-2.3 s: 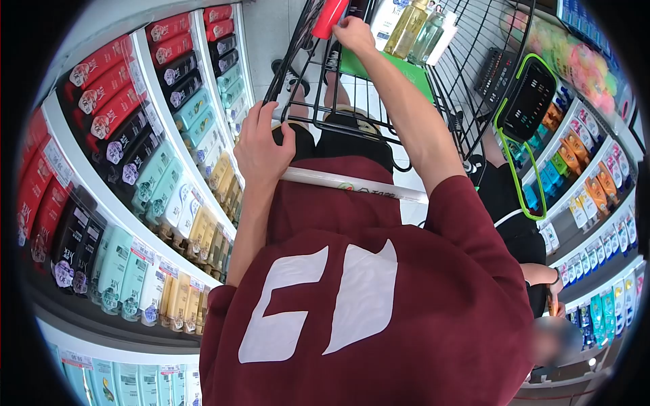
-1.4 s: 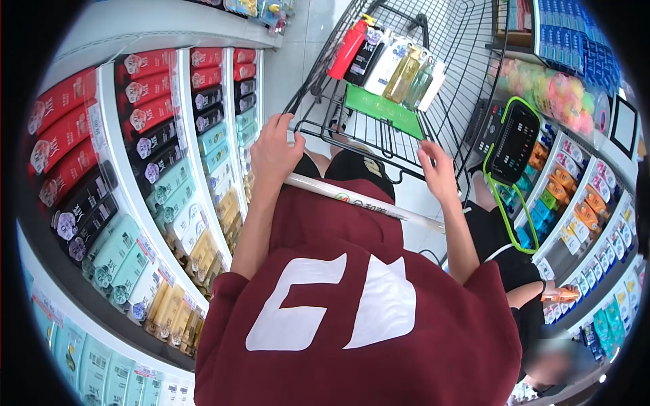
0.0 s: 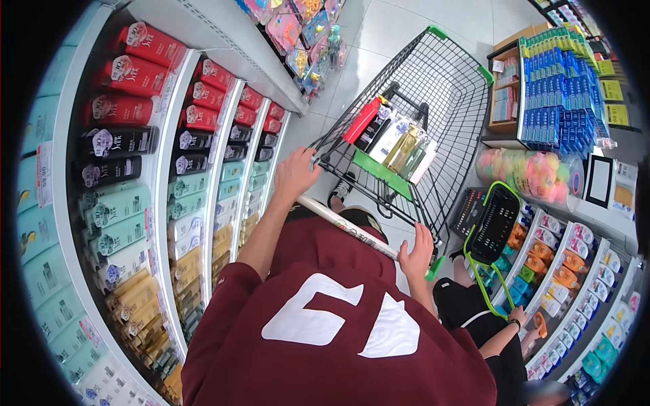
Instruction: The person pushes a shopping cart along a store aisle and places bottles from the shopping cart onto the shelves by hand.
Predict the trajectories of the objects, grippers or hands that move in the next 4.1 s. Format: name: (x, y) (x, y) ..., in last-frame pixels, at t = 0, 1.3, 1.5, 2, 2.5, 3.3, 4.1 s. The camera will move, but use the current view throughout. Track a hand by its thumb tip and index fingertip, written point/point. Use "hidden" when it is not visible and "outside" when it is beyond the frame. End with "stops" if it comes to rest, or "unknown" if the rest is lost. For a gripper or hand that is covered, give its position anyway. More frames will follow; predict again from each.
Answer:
black wire shopping cart with green trim: (406, 137) (384, 217) (375, 230) (355, 251) (355, 267) (365, 272) (354, 273)
left hand: (315, 164)/(311, 151) (299, 242)/(297, 234) (294, 255)/(292, 249) (285, 278)/(284, 273) (288, 299)/(287, 294) (309, 322)/(305, 319) (337, 330)/(329, 327)
right hand: (406, 243)/(418, 223) (400, 287)/(408, 272) (396, 295)/(403, 281) (387, 309)/(392, 296) (388, 320)/(392, 307) (410, 316)/(409, 305) (433, 288)/(432, 280)

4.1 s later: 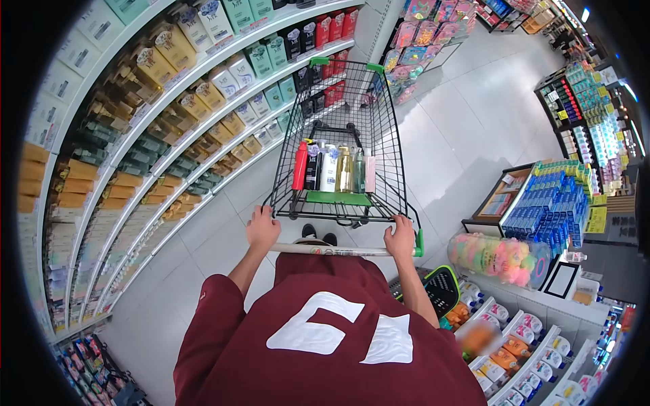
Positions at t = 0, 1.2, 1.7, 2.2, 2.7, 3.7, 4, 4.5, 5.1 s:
black wire shopping cart with green trim: (340, 152) (374, 148) (380, 144) (379, 134) (392, 124) (373, 135) (366, 142) (343, 164) (310, 203)
left hand: (272, 222)/(269, 212) (316, 235)/(311, 226) (336, 239)/(332, 225) (357, 239)/(351, 227) (368, 239)/(362, 228) (372, 244)/(365, 236) (367, 250)/(361, 242) (372, 267)/(363, 261) (375, 281)/(360, 279)
right hand: (390, 228)/(393, 218) (422, 214)/(423, 204) (434, 205)/(433, 195) (445, 191)/(442, 183) (452, 185)/(447, 174) (442, 185)/(434, 170) (438, 188)/(429, 174) (430, 191)/(418, 181) (407, 189)/(395, 184)

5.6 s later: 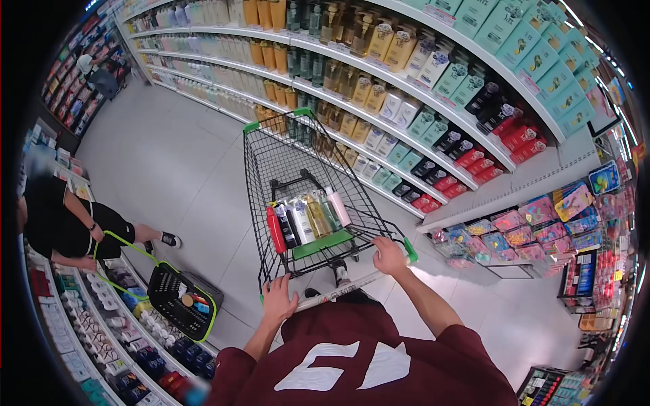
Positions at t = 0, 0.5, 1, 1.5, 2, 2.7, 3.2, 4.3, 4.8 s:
black wire shopping cart with green trim: (303, 198) (281, 171) (268, 154) (249, 136) (227, 118) (203, 105) (190, 96) (159, 87) (150, 87)
left hand: (296, 294)/(287, 275) (284, 274)/(274, 258) (282, 239)/(267, 231) (257, 208)/(245, 202) (236, 183)/(226, 177) (214, 153)/(205, 150) (198, 142)/(191, 139) (162, 118)/(157, 118) (154, 110)/(151, 111)
right hand: (378, 254)/(374, 242) (358, 221)/(352, 210) (336, 180)/(331, 172) (309, 148)/(305, 144) (286, 128)/(282, 124) (258, 106)/(254, 103) (239, 95)/(235, 93) (192, 77)/(190, 78) (182, 75)/(179, 75)

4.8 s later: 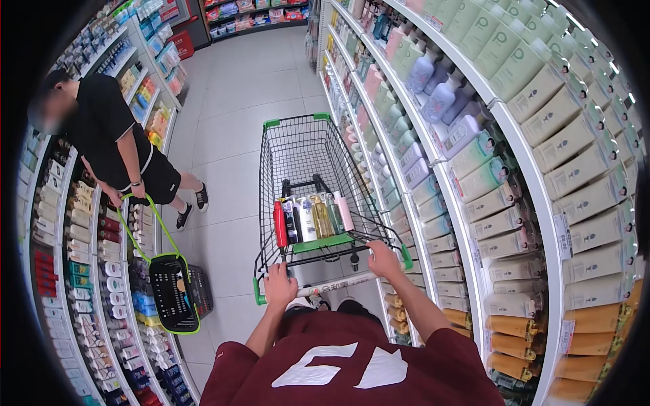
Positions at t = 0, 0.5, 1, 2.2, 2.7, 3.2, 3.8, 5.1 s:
black wire shopping cart with green trim: (309, 198) (302, 164) (301, 134) (287, 83) (281, 61) (279, 45) (280, 33) (274, 26)
left hand: (291, 279)/(284, 264) (281, 240)/(275, 226) (278, 223)/(269, 207) (262, 136)/(259, 128) (257, 98)/(254, 94) (257, 71)/(255, 68) (259, 54)/(258, 52) (246, 42)/(246, 41)
right hand: (372, 255)/(368, 245) (360, 219)/(358, 210) (351, 202)/(348, 187) (326, 122)/(323, 112) (311, 86)/(309, 79) (305, 62)/(305, 58) (303, 47)/(302, 44) (282, 37)/(285, 34)

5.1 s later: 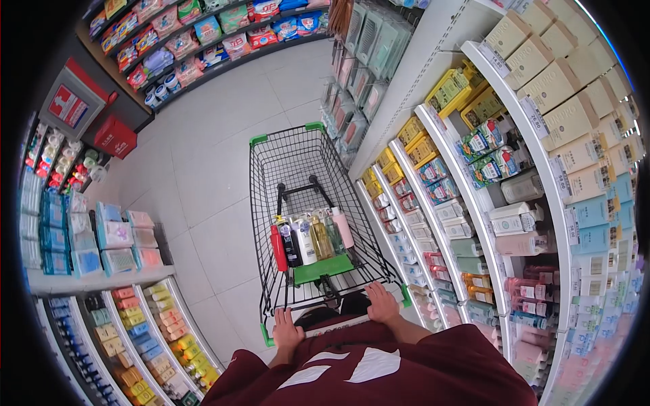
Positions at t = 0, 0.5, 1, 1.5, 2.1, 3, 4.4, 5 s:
black wire shopping cart with green trim: (307, 216) (298, 200) (295, 186) (290, 186) (268, 203) (257, 210) (256, 259) (287, 266)
left hand: (298, 327)/(288, 309) (277, 307)/(269, 288) (263, 287)/(258, 267) (252, 285)/(247, 265) (243, 280)/(238, 262) (212, 288)/(213, 271) (190, 248)/(200, 241) (211, 224)/(224, 221)
right hand: (372, 306)/(368, 287) (354, 289)/(351, 268) (339, 270)/(337, 247) (327, 277)/(328, 254) (321, 273)/(319, 256) (282, 310)/(284, 292) (214, 313)/(227, 310) (215, 296)/(231, 298)

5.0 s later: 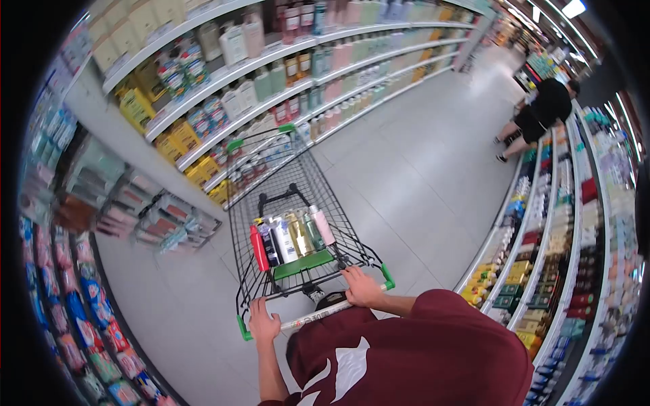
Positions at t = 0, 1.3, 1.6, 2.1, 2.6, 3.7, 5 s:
black wire shopping cart with green trim: (287, 218) (214, 215) (211, 208) (216, 202) (216, 202) (215, 207) (246, 184)
left hand: (273, 316)/(263, 300) (196, 274)/(193, 255) (187, 263)/(186, 245) (190, 259)/(189, 244) (189, 263)/(192, 245) (189, 261)/(189, 240) (194, 234)/(196, 221)
right hand: (349, 291)/(344, 273) (276, 299)/(278, 279) (274, 294)/(277, 273) (282, 290)/(285, 268) (281, 289)/(285, 270) (277, 289)/(280, 272) (254, 276)/(260, 263)

